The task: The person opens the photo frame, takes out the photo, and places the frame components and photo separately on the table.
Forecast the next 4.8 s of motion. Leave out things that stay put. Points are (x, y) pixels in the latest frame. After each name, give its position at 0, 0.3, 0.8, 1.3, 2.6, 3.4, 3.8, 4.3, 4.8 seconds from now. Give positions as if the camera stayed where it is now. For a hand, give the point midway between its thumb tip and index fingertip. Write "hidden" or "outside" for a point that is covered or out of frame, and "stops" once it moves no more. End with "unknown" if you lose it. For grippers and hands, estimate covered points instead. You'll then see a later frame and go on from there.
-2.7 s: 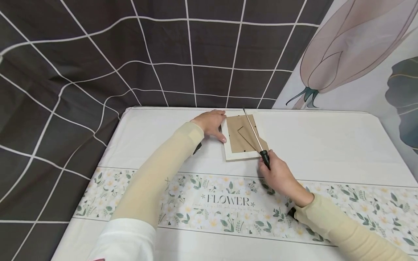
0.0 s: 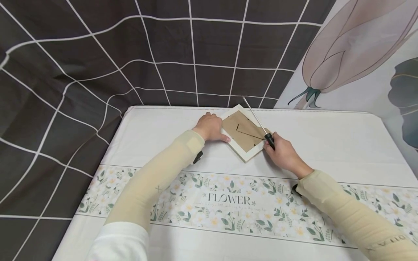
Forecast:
black-handled screwdriver: (263, 129) (263, 126) (261, 124) (261, 119) (257, 112) (273, 123) (272, 133) (263, 142) (255, 143)
left hand: (226, 136) (226, 138) (226, 140) (229, 144) (237, 151) (227, 126) (228, 130) (225, 132) (225, 132)
right hand: (271, 144) (269, 143) (271, 139) (272, 133) (270, 123) (284, 141) (281, 152) (274, 156) (266, 158)

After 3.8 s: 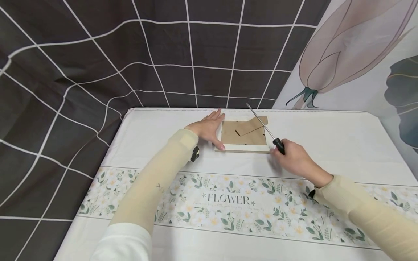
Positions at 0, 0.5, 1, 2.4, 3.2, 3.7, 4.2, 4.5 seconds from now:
black-handled screwdriver: (270, 133) (261, 142) (254, 143) stops
right hand: (279, 151) (272, 156) (264, 158) (259, 161) stops

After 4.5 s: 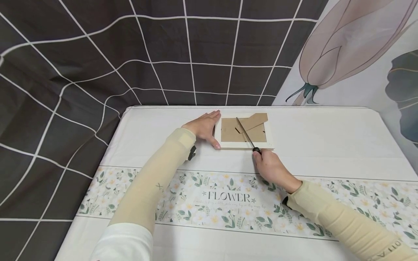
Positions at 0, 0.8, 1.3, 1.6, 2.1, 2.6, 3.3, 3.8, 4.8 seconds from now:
black-handled screwdriver: (251, 142) (250, 141) (250, 142) (250, 142) (254, 140) (258, 140) (256, 141) (258, 138) (258, 131)
right hand: (259, 158) (259, 156) (258, 158) (259, 159) (262, 157) (265, 157) (264, 158) (265, 154) (266, 147)

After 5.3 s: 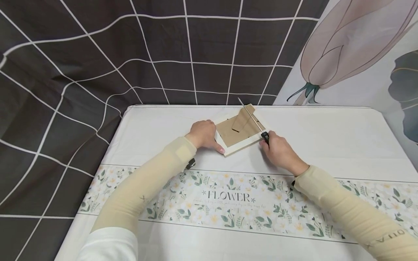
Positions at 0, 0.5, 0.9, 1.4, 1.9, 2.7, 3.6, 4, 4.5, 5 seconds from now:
black-handled screwdriver: (259, 127) (257, 124) (255, 123) (254, 123) (253, 123) (248, 119) (245, 115) (245, 114) (245, 115) (252, 122)
left hand: (220, 143) (221, 147) (222, 151) (224, 155) (226, 157) (233, 159) (242, 160) (242, 161) (242, 160) (234, 150)
right hand: (268, 142) (267, 140) (266, 138) (264, 137) (263, 133) (260, 124) (257, 124) (256, 124) (257, 119) (263, 125)

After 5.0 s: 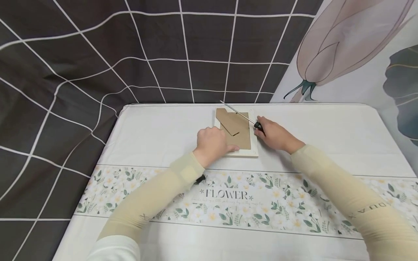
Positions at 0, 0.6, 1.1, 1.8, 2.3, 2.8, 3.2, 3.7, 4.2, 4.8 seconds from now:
black-handled screwdriver: (250, 120) (257, 127) (258, 135) (253, 137) (251, 137) (249, 137) (249, 138) (243, 139) stops
left hand: (231, 148) (225, 133) stops
right hand: (260, 123) (267, 141) (269, 150) (263, 151) (260, 152) (257, 152) (252, 157) (246, 158) (242, 157) (240, 156)

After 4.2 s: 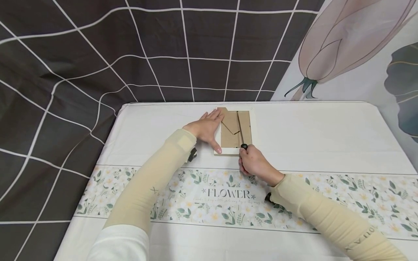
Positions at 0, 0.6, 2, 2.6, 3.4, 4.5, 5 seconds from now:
right hand: (243, 156) (241, 155) (237, 153) stops

